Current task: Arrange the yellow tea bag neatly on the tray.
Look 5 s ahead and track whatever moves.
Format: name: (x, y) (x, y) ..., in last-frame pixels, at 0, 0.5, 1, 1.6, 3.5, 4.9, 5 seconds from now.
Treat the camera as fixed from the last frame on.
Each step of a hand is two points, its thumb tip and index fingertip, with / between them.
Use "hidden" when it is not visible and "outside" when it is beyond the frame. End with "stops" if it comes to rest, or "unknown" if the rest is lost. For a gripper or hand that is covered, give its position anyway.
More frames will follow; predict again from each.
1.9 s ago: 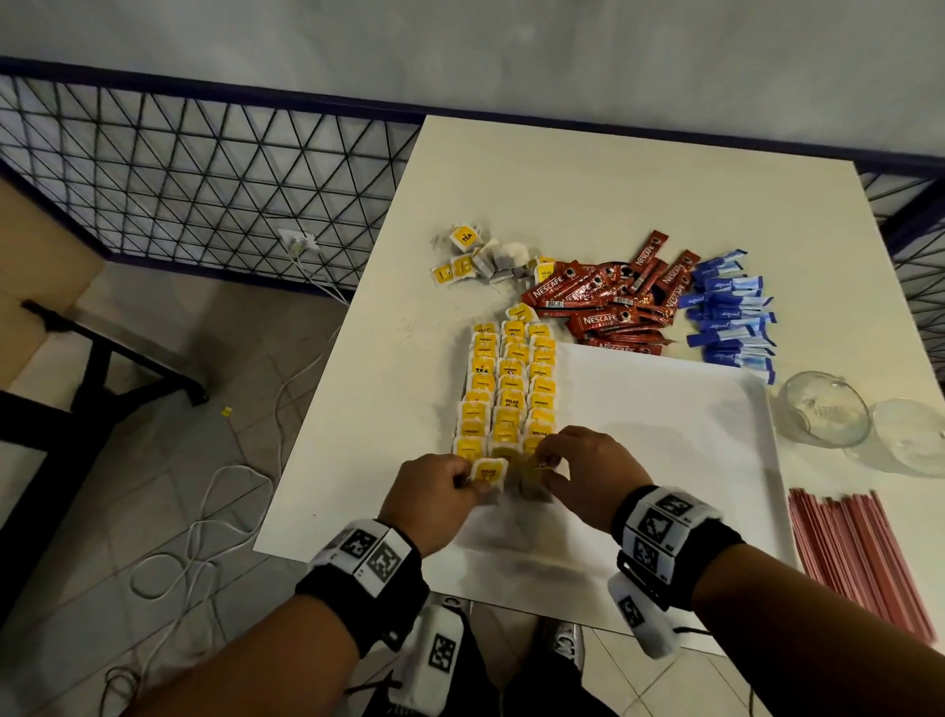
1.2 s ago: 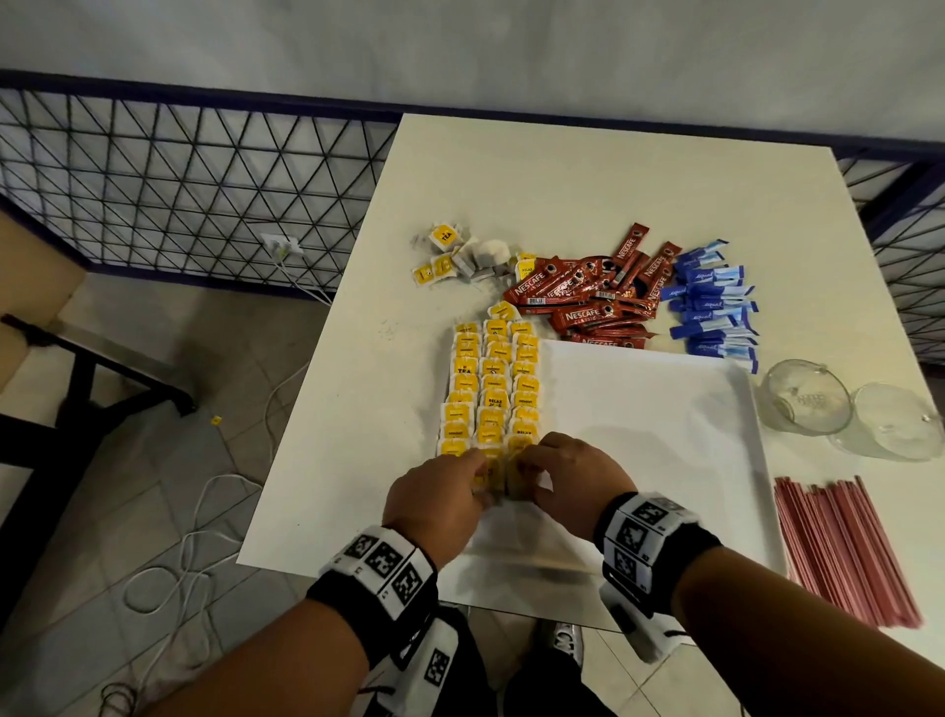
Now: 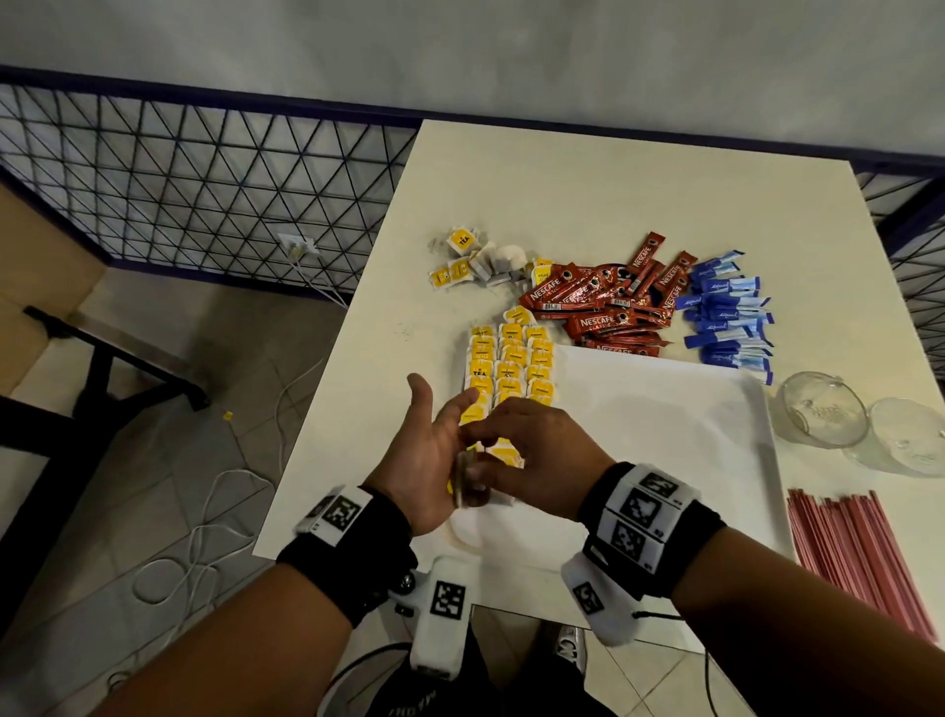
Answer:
yellow-tagged tea bag: (464, 476) (482, 434) (495, 402) (458, 482) stops
left hand: (412, 374)/(482, 387) (448, 390)/(496, 425) (492, 402)/(493, 396) (455, 481)/(432, 502) unknown
right hand: (470, 464)/(459, 438) (490, 421)/(491, 424) (500, 407)/(505, 407) (544, 472)/(540, 461) unknown

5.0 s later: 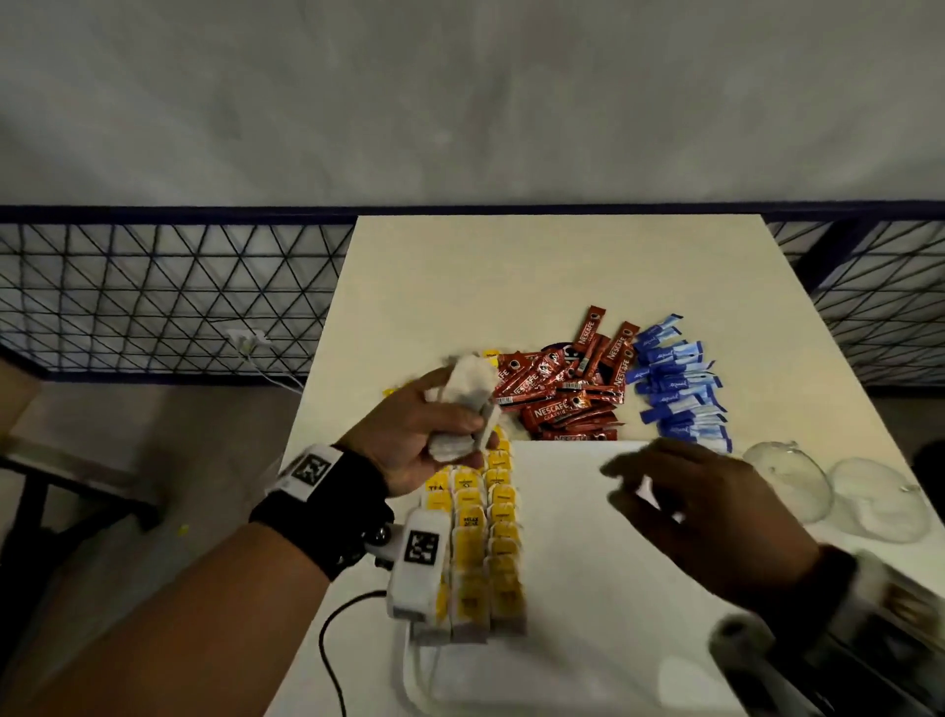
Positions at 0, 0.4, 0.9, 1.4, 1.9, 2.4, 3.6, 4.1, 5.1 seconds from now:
bunch of yellow-tagged tea bags: hidden (520, 541) (496, 586) (473, 628) (416, 663) (408, 652) (369, 588) (387, 608) (420, 643)
yellow-tagged tea bag: hidden (531, 477) (537, 512) (515, 578) (513, 627) (509, 613) (500, 684) stops
yellow-tagged tea bag: hidden hidden hidden hidden hidden hidden (434, 652) (435, 593) (467, 636)

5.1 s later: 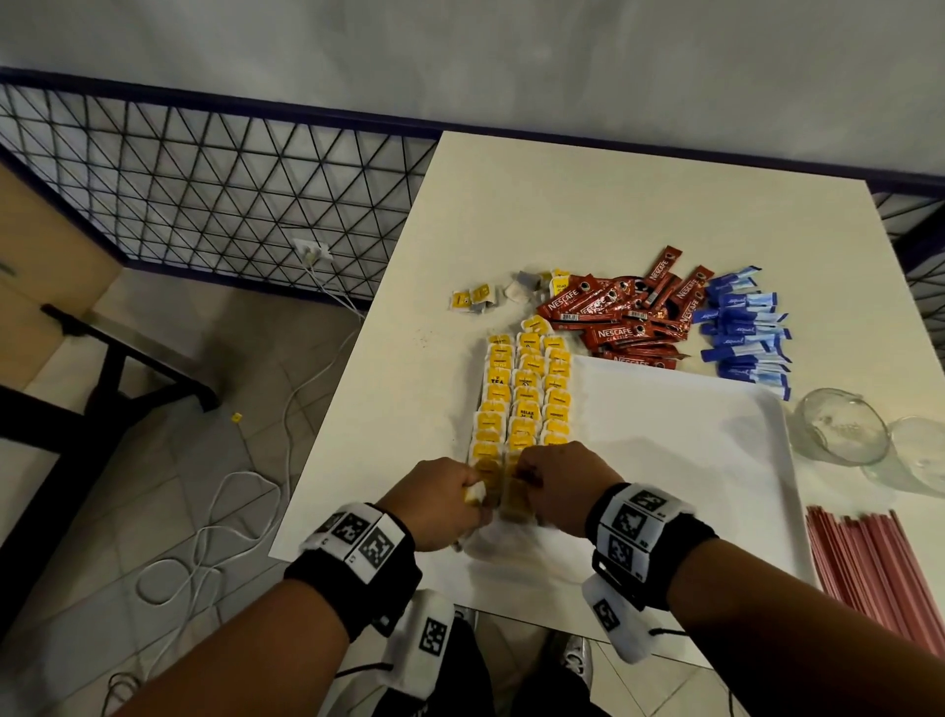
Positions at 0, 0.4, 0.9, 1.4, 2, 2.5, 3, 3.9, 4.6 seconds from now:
bunch of yellow-tagged tea bags: (474, 494) (466, 484) (487, 497) (507, 511) (468, 490) (436, 471) (446, 482) (459, 497) (444, 469)
yellow-tagged tea bag: (517, 495) (516, 518) (520, 494) (528, 495) (522, 500) stops
yellow-tagged tea bag: hidden hidden hidden hidden (489, 468) (478, 458) (484, 496) (483, 494) (487, 487)
left hand: (493, 511)/(482, 506) (481, 502)/(468, 505) (503, 524)/(504, 524) (518, 513)/(512, 517) (459, 379)/(518, 454) (486, 474)/(460, 481) (490, 508)/(460, 524) (474, 493)/(465, 496) (410, 383)/(477, 435)
right hand: (528, 484)/(519, 486) (522, 503)/(530, 506) (540, 478)/(542, 472) (543, 515)/(550, 509) (501, 471)/(477, 445) (474, 452)/(488, 445) (541, 501)/(540, 499) (517, 510)/(513, 496) (473, 431)/(463, 426)

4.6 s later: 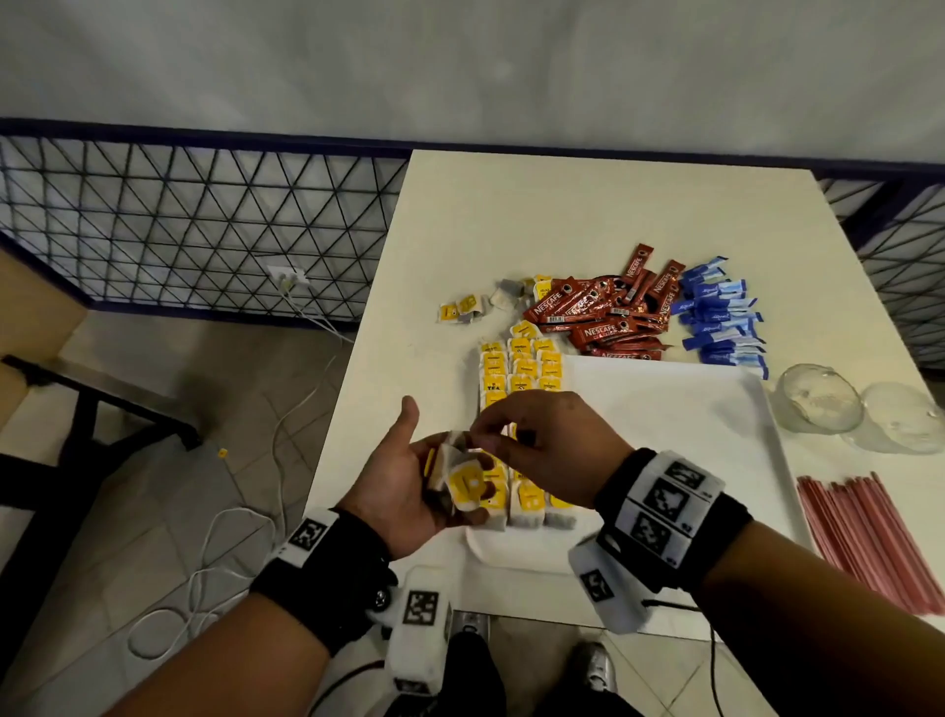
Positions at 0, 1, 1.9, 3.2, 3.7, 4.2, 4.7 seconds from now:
bunch of yellow-tagged tea bags: (456, 478) (558, 487) (535, 515) hidden (500, 506) (496, 497) (492, 486)
yellow-tagged tea bag: (461, 445) (577, 437) (569, 516) (559, 482) (559, 482) (560, 491) (561, 490)
left hand: (414, 396)/(486, 441) (613, 497)/(580, 467) (555, 525)/(551, 539) (530, 503)/(528, 484) (514, 514)/(510, 477) (502, 503)/(494, 465) (535, 483)/(510, 487)
right hand: (482, 437)/(471, 432) (570, 445)/(587, 448) (567, 504)/(575, 507) (567, 526)/(555, 499) (565, 521)/(554, 497) (563, 514)/(547, 488) (553, 522)/(551, 488)

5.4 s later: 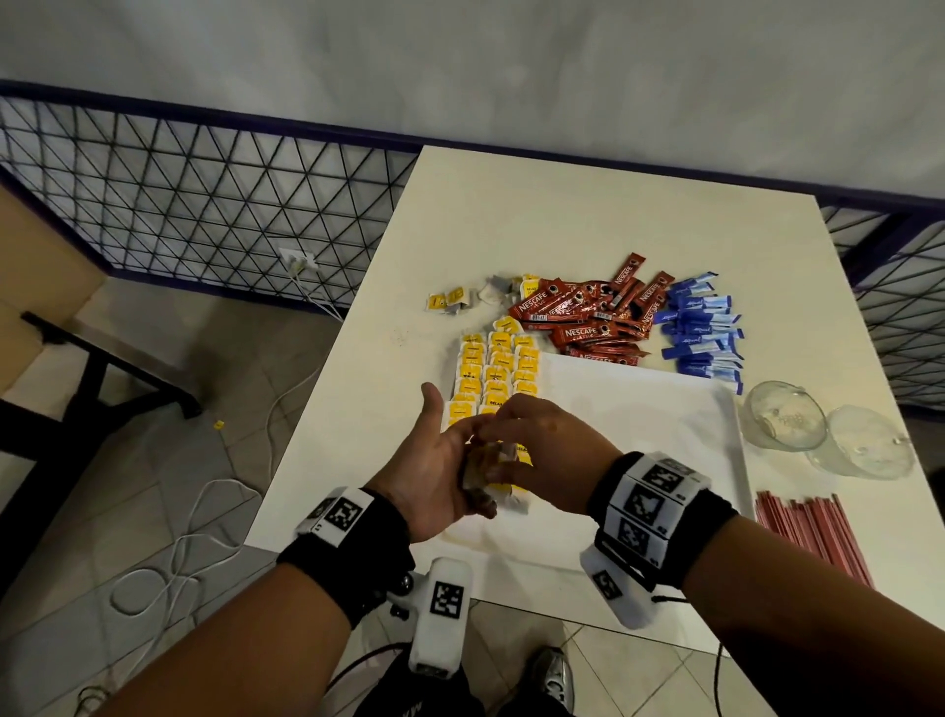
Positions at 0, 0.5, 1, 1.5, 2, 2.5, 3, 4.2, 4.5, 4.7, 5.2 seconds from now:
bunch of yellow-tagged tea bags: (474, 473) (486, 471) hidden hidden hidden hidden (450, 485) hidden hidden hidden hidden
yellow-tagged tea bag: (486, 458) (490, 452) (507, 457) (451, 496) (449, 480) (449, 481) hidden (457, 497) hidden hidden hidden
yellow-tagged tea bag: hidden hidden hidden hidden hidden hidden (464, 468) (485, 466) (490, 490) stops
left hand: (428, 384)/(513, 421) (473, 388)/(518, 432) (502, 466)/(489, 485) (436, 492)/(436, 501) (444, 500)/(452, 480) (463, 487)/(458, 459) (422, 407)/(464, 400) (484, 468)/(460, 482) (479, 491)/(457, 506) (476, 481)/(465, 492) (483, 500)/(494, 466)
right hand: (489, 468)/(474, 440) (497, 436)/(501, 437) (504, 439)/(510, 442) (460, 475)/(453, 472) (464, 459)/(461, 455) (506, 496)/(506, 488) (472, 461)/(459, 440) (521, 460)/(517, 456) (522, 502)/(519, 483) (517, 506)/(517, 492) (516, 492)/(511, 484)

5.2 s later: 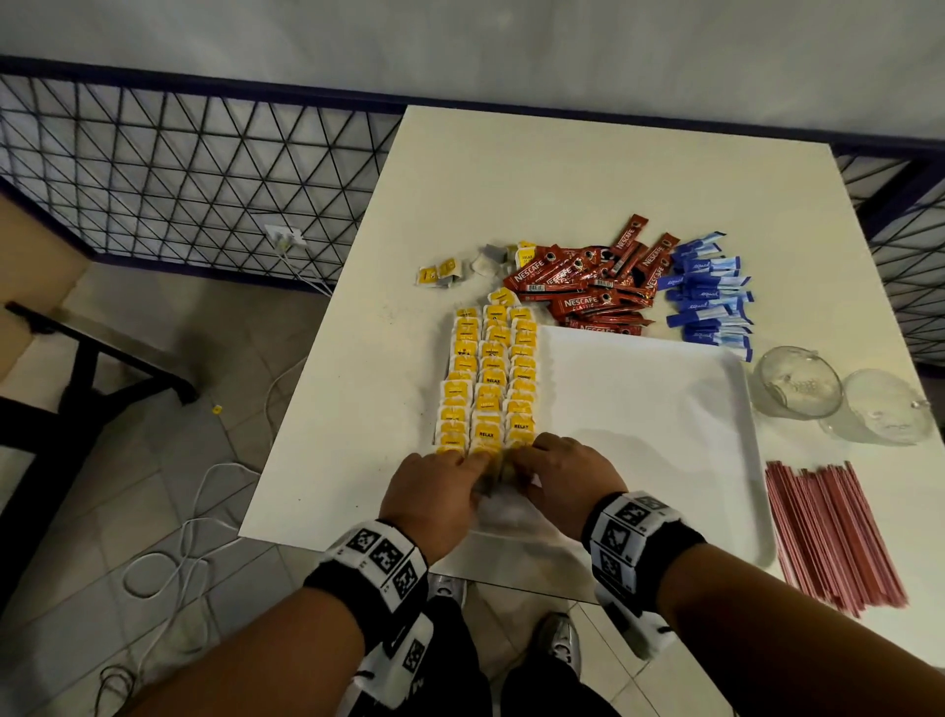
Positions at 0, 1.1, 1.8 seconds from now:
yellow-tagged tea bag: hidden (481, 460) (511, 457)
left hand: (482, 482)/(493, 446) (432, 386)/(510, 420) (495, 459)/(500, 468)
right hand: (516, 472)/(511, 464) (500, 463)/(494, 454) (515, 440)/(520, 449)

